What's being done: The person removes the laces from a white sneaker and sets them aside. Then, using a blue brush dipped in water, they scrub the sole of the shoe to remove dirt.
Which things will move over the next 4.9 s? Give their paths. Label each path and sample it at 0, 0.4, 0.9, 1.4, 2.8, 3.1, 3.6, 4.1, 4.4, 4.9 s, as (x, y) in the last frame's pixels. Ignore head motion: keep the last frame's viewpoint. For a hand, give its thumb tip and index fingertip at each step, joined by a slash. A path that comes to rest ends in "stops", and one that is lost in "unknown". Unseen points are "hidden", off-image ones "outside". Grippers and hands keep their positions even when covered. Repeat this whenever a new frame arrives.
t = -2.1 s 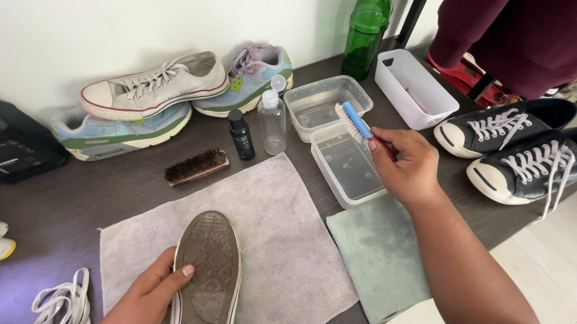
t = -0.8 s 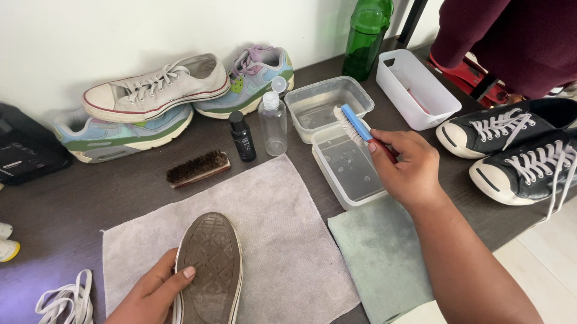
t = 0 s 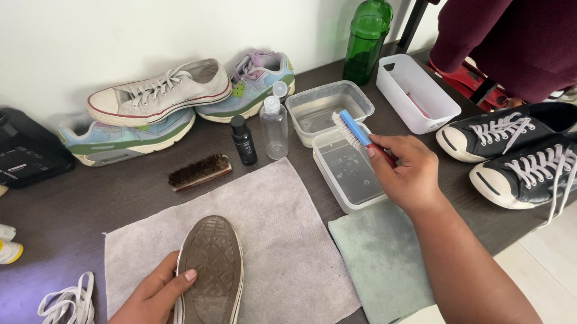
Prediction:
white sneaker with brown sole: (209, 292) (209, 292) (210, 292) (210, 292) (210, 293) (211, 301) (209, 312) (208, 316) (208, 318) (207, 323)
blue brush with red handle: (362, 139) (362, 140) (365, 138) (366, 137) (367, 138) (388, 126) (377, 131) (382, 141) (377, 146) (378, 139)
left hand: (192, 270)/(210, 251) (193, 271)/(211, 254) (193, 270)/(211, 252) (193, 269)/(210, 249) (193, 267)/(207, 246) (195, 268)/(207, 254) (190, 274)/(201, 258) (190, 273)/(189, 250) (191, 273)/(193, 249) (191, 275)/(203, 262)
right hand: (373, 148)/(372, 137) (372, 149)/(371, 138) (375, 148)/(377, 135) (376, 147)/(378, 134) (379, 146)/(378, 135) (401, 139)/(396, 122) (389, 140)/(390, 129) (397, 150)/(396, 142) (392, 153)/(391, 146) (390, 153)/(392, 142)

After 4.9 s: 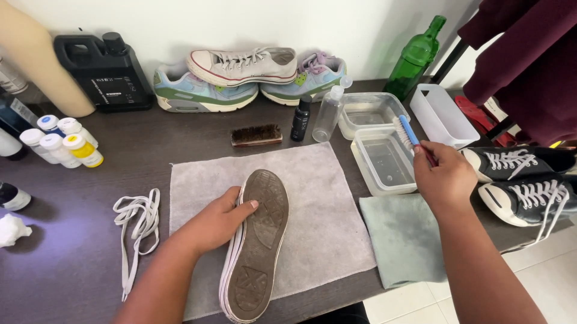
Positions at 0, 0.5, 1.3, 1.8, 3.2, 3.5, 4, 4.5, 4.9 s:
blue brush with red handle: (412, 139) (402, 134) (405, 136) (402, 133) (271, 179) (274, 179) (264, 207) (261, 220) (264, 211)
left hand: (254, 200)/(256, 200) (256, 200)/(253, 196) (254, 199)/(254, 194) (250, 201)/(253, 192) (249, 221)/(245, 184) (252, 223)/(248, 183) (248, 223)/(246, 185) (246, 227)/(243, 191) (250, 224)/(248, 183)
right hand: (421, 151)/(423, 144) (408, 143)/(410, 136) (417, 143)/(415, 133) (413, 145)/(413, 131) (271, 159)/(278, 159) (272, 159)/(281, 159) (254, 182)/(267, 183) (245, 196)/(260, 195) (249, 187)/(264, 188)

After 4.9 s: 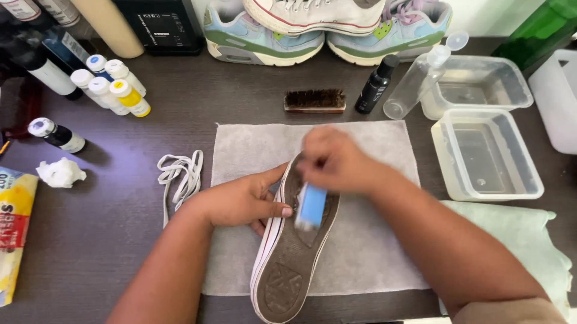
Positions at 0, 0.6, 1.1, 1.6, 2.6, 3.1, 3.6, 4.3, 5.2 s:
blue brush with red handle: (314, 200) (313, 207) (327, 194) (328, 194) (337, 179) (322, 214) (331, 202) (331, 220) (340, 188)
right hand: (299, 169)/(318, 173) (297, 176)/(318, 178) (314, 163)/(329, 164) (315, 162)/(333, 164) (331, 147)/(348, 151) (305, 180)/(325, 182) (316, 171)/(334, 173) (313, 186)/(333, 188) (329, 154)/(348, 158)

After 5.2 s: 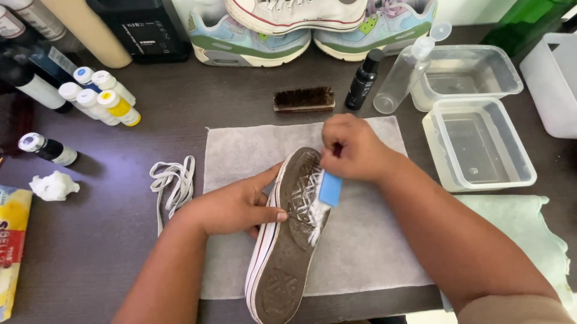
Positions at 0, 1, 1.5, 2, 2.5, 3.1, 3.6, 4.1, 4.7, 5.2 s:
blue brush with red handle: (330, 184) (325, 180) (315, 191) (309, 215) (327, 166) (309, 207) (322, 166) (301, 197) (318, 167) (293, 210)
left hand: (291, 217)/(290, 163) (290, 218)/(289, 164) (288, 217)/(288, 163) (284, 216)/(283, 164) (289, 218)/(289, 162) (287, 215)/(287, 162) (286, 224)/(287, 163) (286, 234)/(289, 163) (288, 236)/(292, 162) (274, 235)/(280, 167)
right hand: (317, 152)/(336, 154) (315, 150)/(331, 152) (303, 158)/(321, 161) (288, 180)/(310, 183) (324, 135)/(338, 139) (291, 175)/(312, 176) (319, 135)/(334, 141) (292, 163)/(311, 167) (315, 136)/(329, 142) (281, 171)/(303, 179)

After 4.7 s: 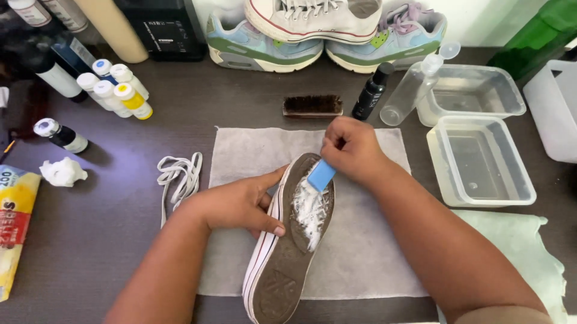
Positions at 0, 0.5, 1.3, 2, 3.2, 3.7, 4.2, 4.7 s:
blue brush with red handle: (323, 172) (296, 212) (306, 200) (297, 219) (319, 174) (309, 182) (302, 202) (322, 159)
left hand: (291, 236)/(298, 165) (277, 235)/(286, 170) (278, 255)/(293, 163) (279, 256)/(293, 164) (286, 258)/(297, 163) (287, 255)/(297, 165) (282, 249)/(293, 164) (283, 250)/(295, 161)
right hand: (322, 141)/(335, 148) (287, 172)/(309, 182) (295, 164)/(314, 173) (282, 183)/(304, 190) (315, 142)/(328, 150) (305, 148)/(318, 155) (288, 167)/(306, 175) (325, 132)/(335, 140)

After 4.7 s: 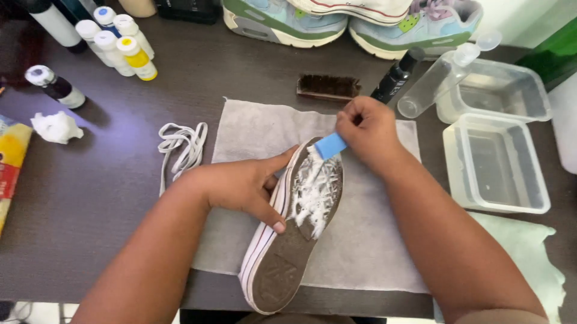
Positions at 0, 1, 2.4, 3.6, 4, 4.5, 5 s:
blue brush with red handle: (334, 144) (308, 169) (295, 190) (310, 164) (308, 159) (312, 169) (303, 153)
left hand: (287, 233)/(306, 143) (275, 229)/(304, 150) (276, 231)/(310, 156) (282, 231)/(314, 149) (286, 236)/(303, 146) (289, 240)/(305, 148) (283, 235)/(307, 156)
right hand: (340, 116)/(349, 126) (309, 136)/(317, 143) (297, 153)/(310, 159) (319, 131)/(333, 145) (318, 134)/(337, 147) (320, 138)/(337, 147) (317, 121)/(335, 135)

